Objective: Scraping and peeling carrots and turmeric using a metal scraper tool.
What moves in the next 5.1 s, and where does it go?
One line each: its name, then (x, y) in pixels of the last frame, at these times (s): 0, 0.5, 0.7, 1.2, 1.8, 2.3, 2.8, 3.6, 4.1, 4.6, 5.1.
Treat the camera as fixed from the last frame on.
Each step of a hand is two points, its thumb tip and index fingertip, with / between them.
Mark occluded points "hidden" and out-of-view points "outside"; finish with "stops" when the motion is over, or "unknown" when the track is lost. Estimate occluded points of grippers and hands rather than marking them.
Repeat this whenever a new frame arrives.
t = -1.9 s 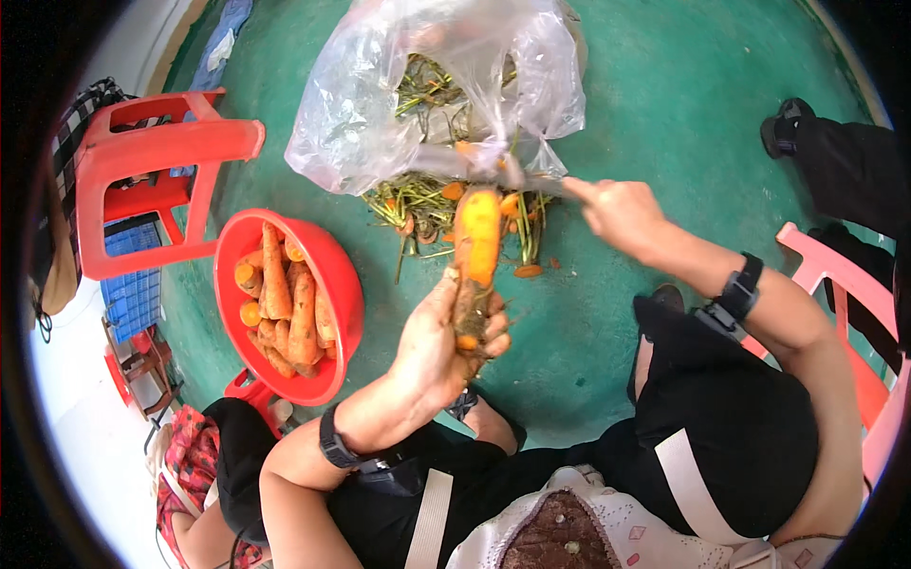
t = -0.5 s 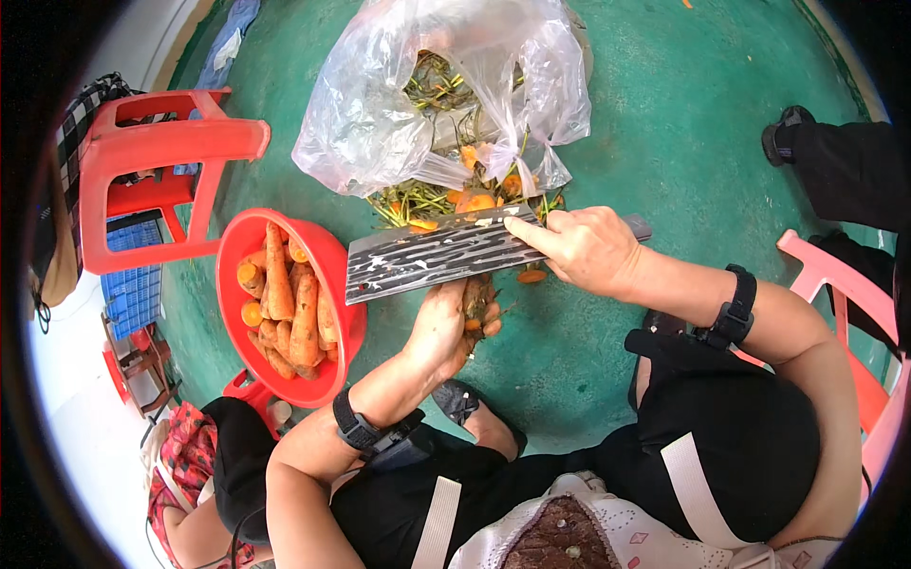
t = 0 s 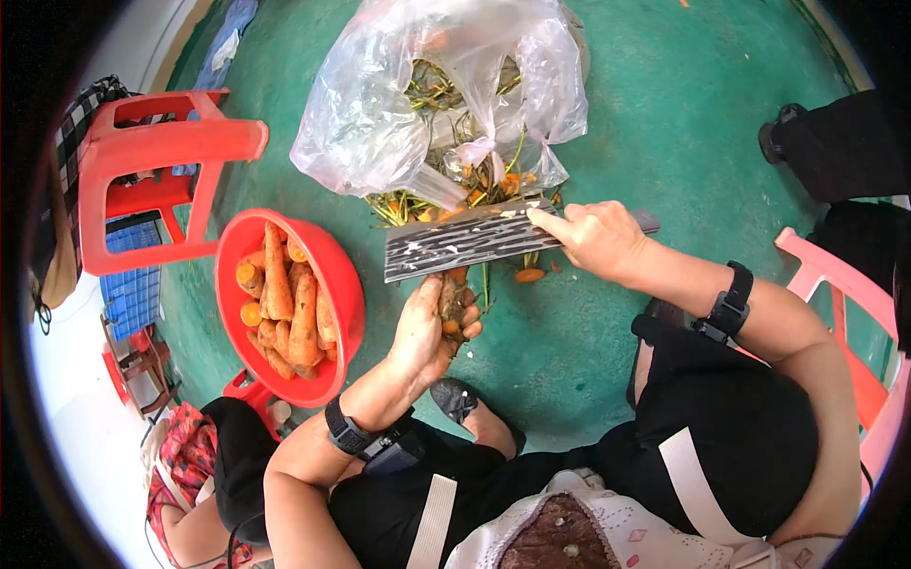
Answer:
metal cleaver with ridged dark blade: (477, 239) (473, 166) (436, 218) (434, 247) (440, 240) (495, 173) (426, 259) (475, 156) (420, 269) (425, 246) (437, 251)
long muddy yellow-orange carrot: (455, 277) (449, 262) (450, 261) (460, 271) (462, 268) (452, 257) (442, 256) (431, 249) (450, 245) (452, 253) (459, 257)
left hand: (435, 268)/(465, 271) (433, 266)/(460, 273) (437, 265)/(462, 274) (441, 264)/(470, 270) (442, 263)/(471, 270) (421, 271)/(454, 279) (426, 258)/(462, 268) (410, 256)/(444, 258) (424, 250)/(462, 244) (428, 257)/(465, 256) (443, 266)/(480, 267)
right hand: (561, 235)/(534, 212) (554, 222)/(535, 206) (542, 238)/(518, 211) (542, 250)/(506, 221) (540, 243)/(512, 215) (587, 210)/(569, 189) (539, 244)/(502, 216) (560, 207)/(543, 183) (533, 250)/(498, 226) (543, 240)/(509, 215) (541, 238)/(508, 215)

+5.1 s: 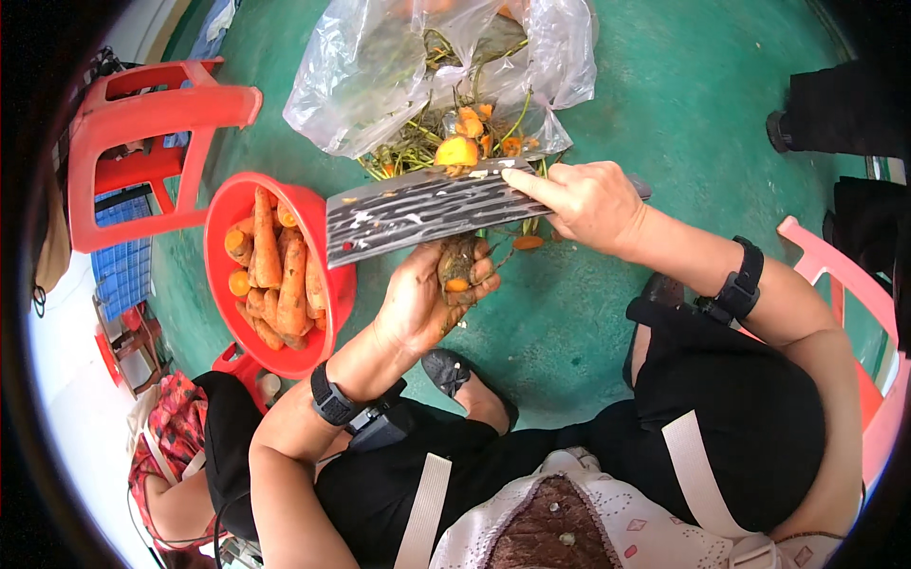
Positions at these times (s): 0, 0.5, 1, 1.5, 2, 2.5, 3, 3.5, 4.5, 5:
metal cleaver with ridged dark blade: (434, 211) (497, 100) (420, 223) (496, 164) (419, 204) (423, 234) (467, 117) (414, 245) (521, 88) (495, 129)
long muddy yellow-orange carrot: (457, 218) (445, 208) (453, 202) (468, 213) (451, 204) (461, 179) (455, 187) (454, 177) (438, 176) (429, 174)
left hand: (440, 226)/(479, 228) (419, 221)/(453, 215) (439, 216)/(473, 216) (441, 215)/(477, 213) (429, 208)/(466, 207) (444, 204)/(478, 199) (433, 199)/(468, 193) (422, 203)/(457, 196) (406, 192)/(438, 192) (449, 190)/(451, 178)
right hand: (544, 201)/(511, 176) (552, 180)/(546, 169) (539, 213)/(504, 181) (545, 189)/(531, 162) (546, 211)/(512, 178) (538, 215)/(503, 188) (557, 182)/(535, 158) (541, 231)/(497, 201) (568, 162)/(570, 165) (567, 188)/(569, 184)

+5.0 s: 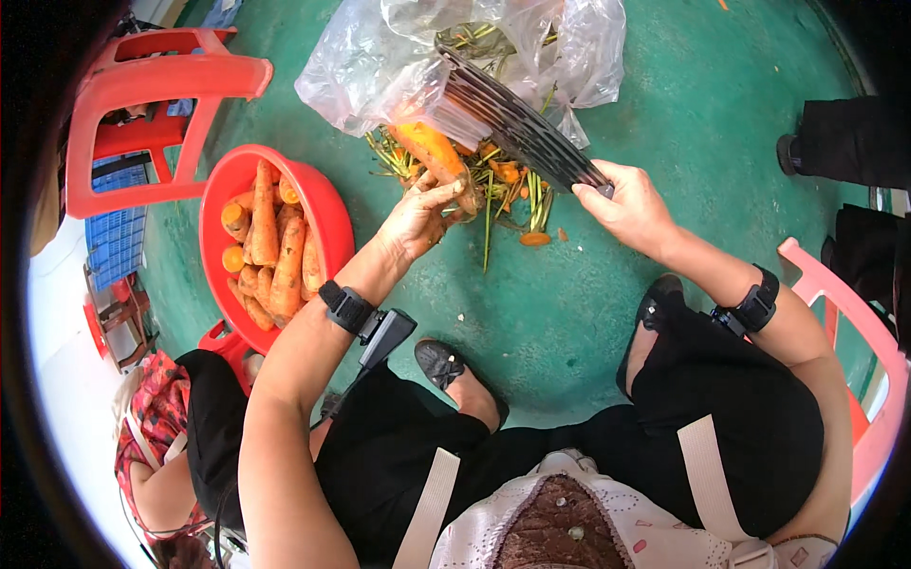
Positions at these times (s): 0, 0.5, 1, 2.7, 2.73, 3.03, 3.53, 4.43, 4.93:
metal cleaver with ridged dark blade: (512, 122) (543, 117) (547, 122) (448, 232) (449, 229) (447, 225) (459, 132) (441, 232) (479, 155)
long muddy yellow-orange carrot: (438, 162) (456, 153) (450, 177) (488, 260) (488, 257) (488, 254) (476, 226) (474, 249) (478, 216)
left hand: (459, 180)/(460, 168) (485, 181)/(479, 177) (424, 188)/(439, 147) (501, 251)/(506, 240) (502, 250)/(506, 240) (503, 249)/(504, 236) (497, 247)/(484, 224) (493, 241)/(493, 233) (494, 246)/(484, 217)
right hand: (579, 188)/(581, 184) (603, 186)/(610, 189) (607, 191)/(614, 194) (558, 228)/(530, 198) (558, 225)/(530, 198) (556, 219)/(525, 191) (546, 199)/(543, 195) (552, 237)/(519, 200) (564, 204)/(549, 188)

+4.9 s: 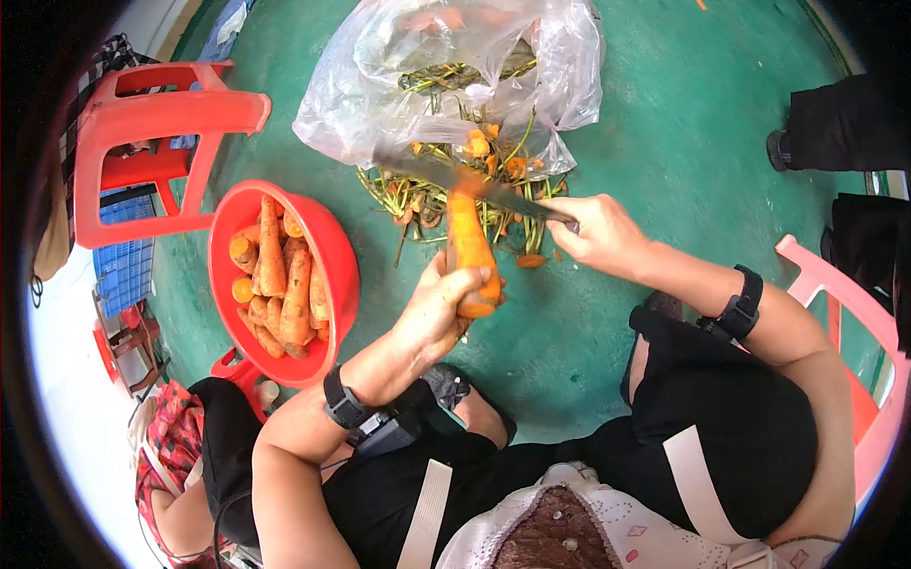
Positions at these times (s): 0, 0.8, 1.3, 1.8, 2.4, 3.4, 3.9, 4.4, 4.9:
metal cleaver with ridged dark blade: (470, 185) (442, 243) (460, 170) (436, 249) (446, 226) (454, 165) (431, 238) (464, 214) (436, 234)
long muddy yellow-orange carrot: (471, 245) (480, 269) (469, 258) (472, 269) (466, 261) (455, 225) (453, 218) (457, 248) (459, 254)
left hand: (487, 273)/(478, 245) (504, 284)/(495, 258) (488, 298)/(471, 259) (497, 296)/(482, 258) (491, 306)/(470, 261) (470, 276)/(442, 230) (473, 272)/(462, 246) (472, 281)/(457, 244) (474, 282)/(458, 252)
right hand: (554, 227)/(539, 212) (544, 240)/(512, 211) (577, 203)/(558, 181) (543, 244)/(514, 208) (552, 232)/(524, 202) (565, 205)/(548, 191) (539, 240)/(515, 209) (563, 217)/(538, 190) (539, 246)/(515, 207)

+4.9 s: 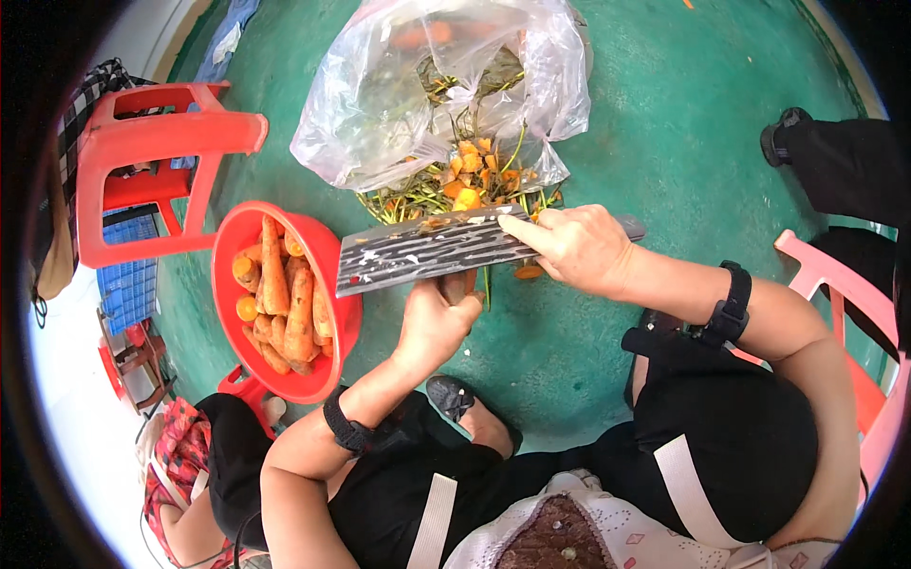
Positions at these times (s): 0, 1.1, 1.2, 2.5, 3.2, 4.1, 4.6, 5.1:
metal cleaver with ridged dark blade: (434, 249) (506, 194) (512, 196) (553, 57) (575, 94) (534, 123) (493, 195) (482, 228)
long muddy yellow-orange carrot: (458, 267) (302, 261) (287, 273) hidden hidden hidden hidden hidden
short thick muddy carrot: hidden hidden hidden (412, 42) hidden (447, 231) (478, 237) (481, 248)
large translucent plastic bag: (446, 87) (446, 87) (446, 87) (433, 54) (447, 67) (434, 88) stops
left hand: (474, 294)/(458, 265) (307, 287)/(298, 270) (293, 296)/(285, 279) (412, 65)/(392, 54) (429, 42)/(438, 25) (446, 268)/(464, 248) (484, 242)/(437, 228) (502, 258)/(462, 240)
right hand: (537, 256)/(511, 219) (592, 217)/(588, 204) (592, 218)/(588, 204) (613, 133)/(620, 135) (637, 165)/(638, 158) (608, 189)/(608, 178) (574, 231)/(570, 216) (566, 250)/(559, 234)

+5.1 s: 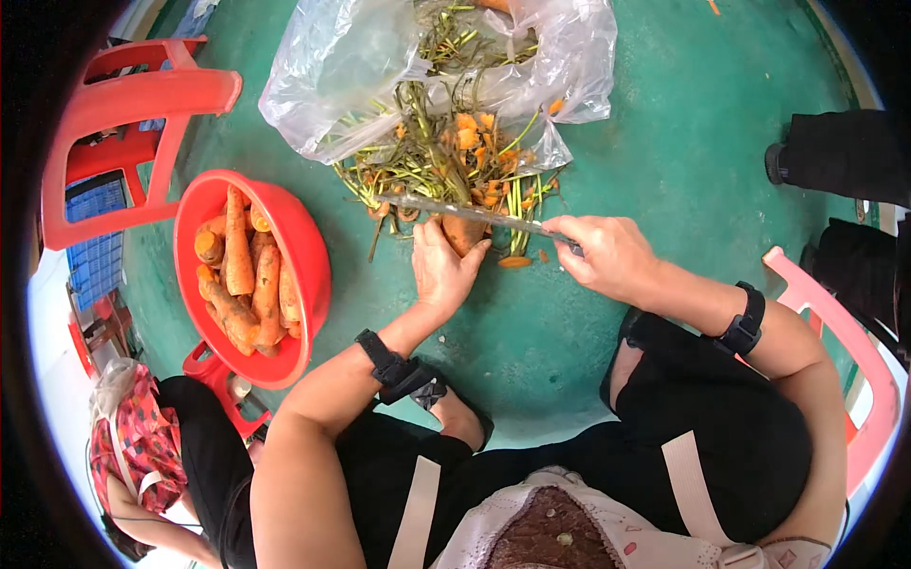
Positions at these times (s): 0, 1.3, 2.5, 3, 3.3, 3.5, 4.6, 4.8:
metal cleaver with ridged dark blade: (470, 213) (433, 217) (462, 134) (503, 148) (501, 163) (504, 166) (605, 72) (601, 92)
short thick muddy carrot: (463, 232) (470, 237) (403, 254) (263, 293) (197, 304) (198, 298) (215, 296) (215, 296)
large translucent plastic bag: (441, 65) (441, 65) (441, 65) (441, 65) (441, 65) (441, 65) (447, 20) (444, 32)
left hand: (485, 244)/(443, 221) (491, 244)/(451, 227) (389, 252)/(393, 221) (246, 275)/(270, 252) (183, 279)/(204, 271) (180, 282)/(203, 267) (474, 3)/outside (500, 16)/(510, 8)
right hand: (561, 246)/(553, 228) (520, 238)/(519, 230) (544, 193)/(545, 183) (573, 207)/(585, 210) (572, 211)/(581, 212) (570, 214)/(580, 215) (647, 166)/(653, 177) (649, 176)/(649, 179)

